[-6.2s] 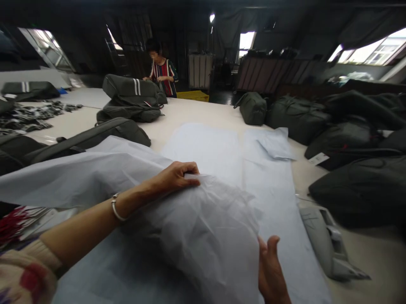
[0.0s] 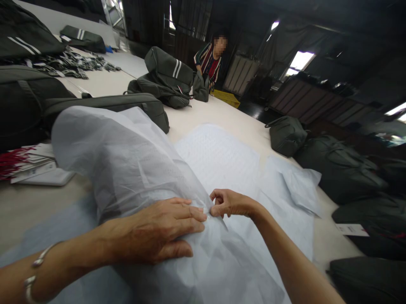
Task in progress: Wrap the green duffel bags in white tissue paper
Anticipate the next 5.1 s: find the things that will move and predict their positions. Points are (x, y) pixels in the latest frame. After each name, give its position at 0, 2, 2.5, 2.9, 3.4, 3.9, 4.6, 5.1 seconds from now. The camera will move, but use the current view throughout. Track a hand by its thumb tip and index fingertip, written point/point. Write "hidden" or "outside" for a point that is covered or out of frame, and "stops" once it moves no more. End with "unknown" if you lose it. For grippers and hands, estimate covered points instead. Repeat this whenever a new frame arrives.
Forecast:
green duffel bag wrapped in white tissue paper: (165, 215) hidden outside outside outside outside outside (22, 267)

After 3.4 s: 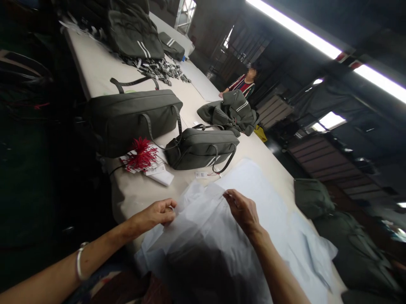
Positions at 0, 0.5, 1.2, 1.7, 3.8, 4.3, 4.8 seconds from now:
green duffel bag wrapped in white tissue paper: (206, 249) (206, 244) (229, 260) (225, 260) hidden hidden (258, 293)
left hand: (177, 212)/(178, 210) (194, 212)/(183, 212) (188, 196)/(175, 200) (186, 194)/(178, 190) unknown
right hand: (226, 195)/(225, 196) (228, 196)/(226, 195) (280, 234)/(267, 242) (260, 232)/(256, 238) outside outside unknown

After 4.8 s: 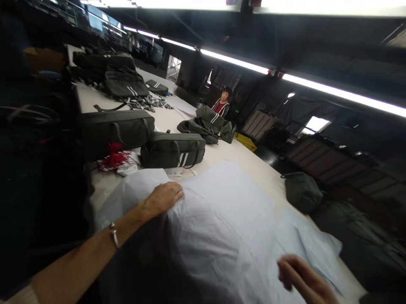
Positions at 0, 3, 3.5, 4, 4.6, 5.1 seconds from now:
white tissue paper sheet: hidden hidden (186, 259) (186, 259) (186, 259) (181, 247)

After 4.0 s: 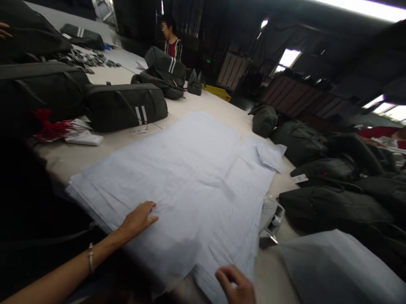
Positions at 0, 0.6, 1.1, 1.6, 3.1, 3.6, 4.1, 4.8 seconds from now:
white tissue paper sheet: (171, 190) (171, 190) (159, 182) (160, 176) (147, 177) (163, 165) (175, 156) (181, 156)
left hand: (156, 217)/(157, 208) (159, 245)/(165, 239) (163, 222)/(162, 221) (156, 201)/(154, 202) (141, 157)/(149, 163) unknown
right hand: (198, 271)/(202, 280) (196, 266)/(193, 268) (218, 286)/(212, 285) (187, 224)/(186, 234) unknown

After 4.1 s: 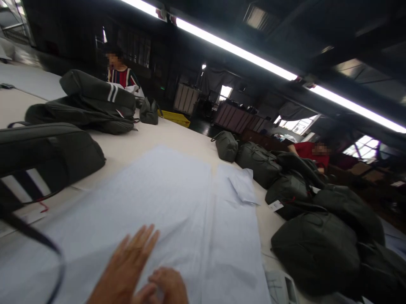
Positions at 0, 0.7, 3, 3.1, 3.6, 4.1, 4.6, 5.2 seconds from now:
white tissue paper sheet: (121, 245) (136, 231) (135, 234) (135, 234) (136, 236) (142, 234) (148, 229) (156, 230)
left hand: (142, 281)/(156, 242) (169, 203)/(172, 203) unknown
right hand: (149, 291)/(152, 275) (220, 226)/(219, 230) (182, 242)/(186, 223) (181, 248)/(186, 227) (175, 279)/(186, 249) (174, 271)/(193, 244) (186, 255)/(201, 232) (210, 229)/(210, 221)

